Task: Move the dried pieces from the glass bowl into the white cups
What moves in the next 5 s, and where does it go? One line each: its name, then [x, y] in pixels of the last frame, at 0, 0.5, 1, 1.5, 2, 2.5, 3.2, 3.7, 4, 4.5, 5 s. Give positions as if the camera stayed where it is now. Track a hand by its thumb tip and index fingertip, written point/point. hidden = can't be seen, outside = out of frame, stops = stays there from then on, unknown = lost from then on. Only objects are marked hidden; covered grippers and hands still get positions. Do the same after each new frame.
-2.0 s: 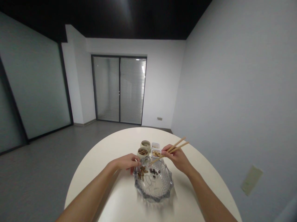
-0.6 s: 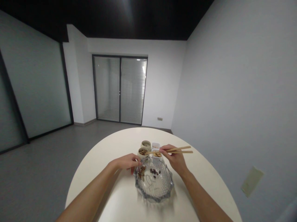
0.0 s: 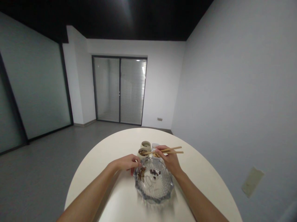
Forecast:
pair of wooden chopsticks: [163, 152] [172, 153] [168, 157] [169, 157] [167, 142] [163, 143] [166, 158] [160, 165] [161, 164] [160, 165] [169, 156]
right hand: [156, 150]/[155, 149] [164, 152]/[165, 154] [161, 158]/[161, 158] [162, 157]/[162, 158] [160, 141]/[160, 142] [156, 141]/[156, 143] [158, 159]/[159, 160] [152, 165]/[153, 166] [154, 165]/[154, 165] [152, 166]/[152, 165] [160, 154]/[160, 154]

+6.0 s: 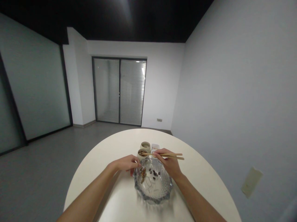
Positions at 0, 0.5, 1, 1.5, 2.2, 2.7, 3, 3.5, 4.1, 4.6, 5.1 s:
pair of wooden chopsticks: [163, 155] [171, 159] [170, 160] [172, 159] [166, 142] [166, 146] [172, 148] [172, 156] stops
right hand: [155, 153]/[154, 153] [164, 158]/[164, 159] [164, 160]/[164, 161] [165, 159]/[165, 160] [158, 140]/[158, 142] [160, 143]/[159, 145] [165, 146]/[165, 147] [165, 155]/[165, 156] [165, 155]/[164, 157] stops

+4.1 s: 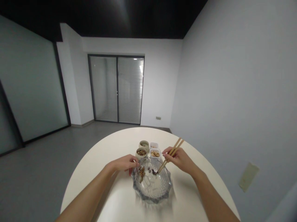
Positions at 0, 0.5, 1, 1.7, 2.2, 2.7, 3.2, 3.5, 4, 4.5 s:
pair of wooden chopsticks: [170, 156] [169, 156] [169, 156] [170, 142] [161, 136] [169, 140] [168, 155] [165, 157] [166, 157] [169, 143]
right hand: [163, 154]/[162, 156] [162, 155]/[161, 157] [162, 156]/[161, 157] [162, 142]/[161, 142] [155, 135]/[155, 134] [162, 139]/[161, 138] [162, 153]/[162, 155] [159, 157]/[159, 157] [160, 157]/[159, 156] [161, 141]/[161, 140]

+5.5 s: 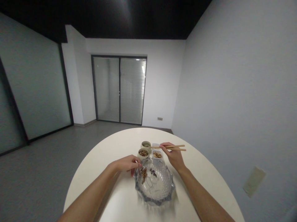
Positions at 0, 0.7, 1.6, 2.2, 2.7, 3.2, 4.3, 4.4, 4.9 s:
pair of wooden chopsticks: [168, 147] [161, 158] [159, 159] [164, 156] [166, 153] [169, 150] [160, 161] [161, 159] [166, 148]
right hand: [161, 145]/[161, 146] [154, 160]/[153, 161] [153, 159]/[153, 160] [156, 156]/[156, 156] [158, 152]/[157, 152] [161, 148]/[161, 149] [152, 161]/[152, 161] [153, 159]/[153, 159] [158, 146]/[158, 147]

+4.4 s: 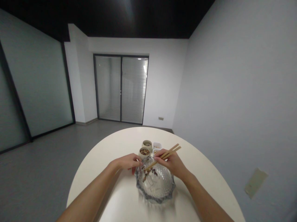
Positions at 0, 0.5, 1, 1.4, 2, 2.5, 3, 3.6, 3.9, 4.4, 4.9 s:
pair of wooden chopsticks: [163, 158] [168, 148] [171, 149] [169, 155] [168, 156] [171, 155] [171, 144] [165, 143] [166, 144] [172, 147] [170, 156]
right hand: [155, 158]/[155, 158] [160, 145]/[160, 146] [163, 146]/[163, 147] [162, 155]/[162, 155] [161, 157]/[160, 157] [163, 154]/[162, 154] [163, 142]/[163, 142] [158, 142]/[157, 142] [159, 143]/[158, 143] [164, 145]/[164, 147] [165, 154]/[164, 156]

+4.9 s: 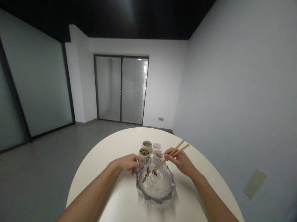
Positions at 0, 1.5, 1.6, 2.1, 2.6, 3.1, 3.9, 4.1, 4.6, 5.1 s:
pair of wooden chopsticks: [170, 157] [166, 143] [165, 144] [172, 146] [168, 155] [162, 156] [164, 155] [162, 158] [164, 157] [169, 151]
right hand: [164, 154]/[164, 156] [159, 142]/[158, 143] [158, 143]/[157, 143] [165, 144]/[165, 145] [159, 155]/[159, 156] [155, 155]/[155, 156] [157, 155]/[157, 155] [155, 157]/[155, 157] [156, 157]/[156, 158] [161, 149]/[161, 149]

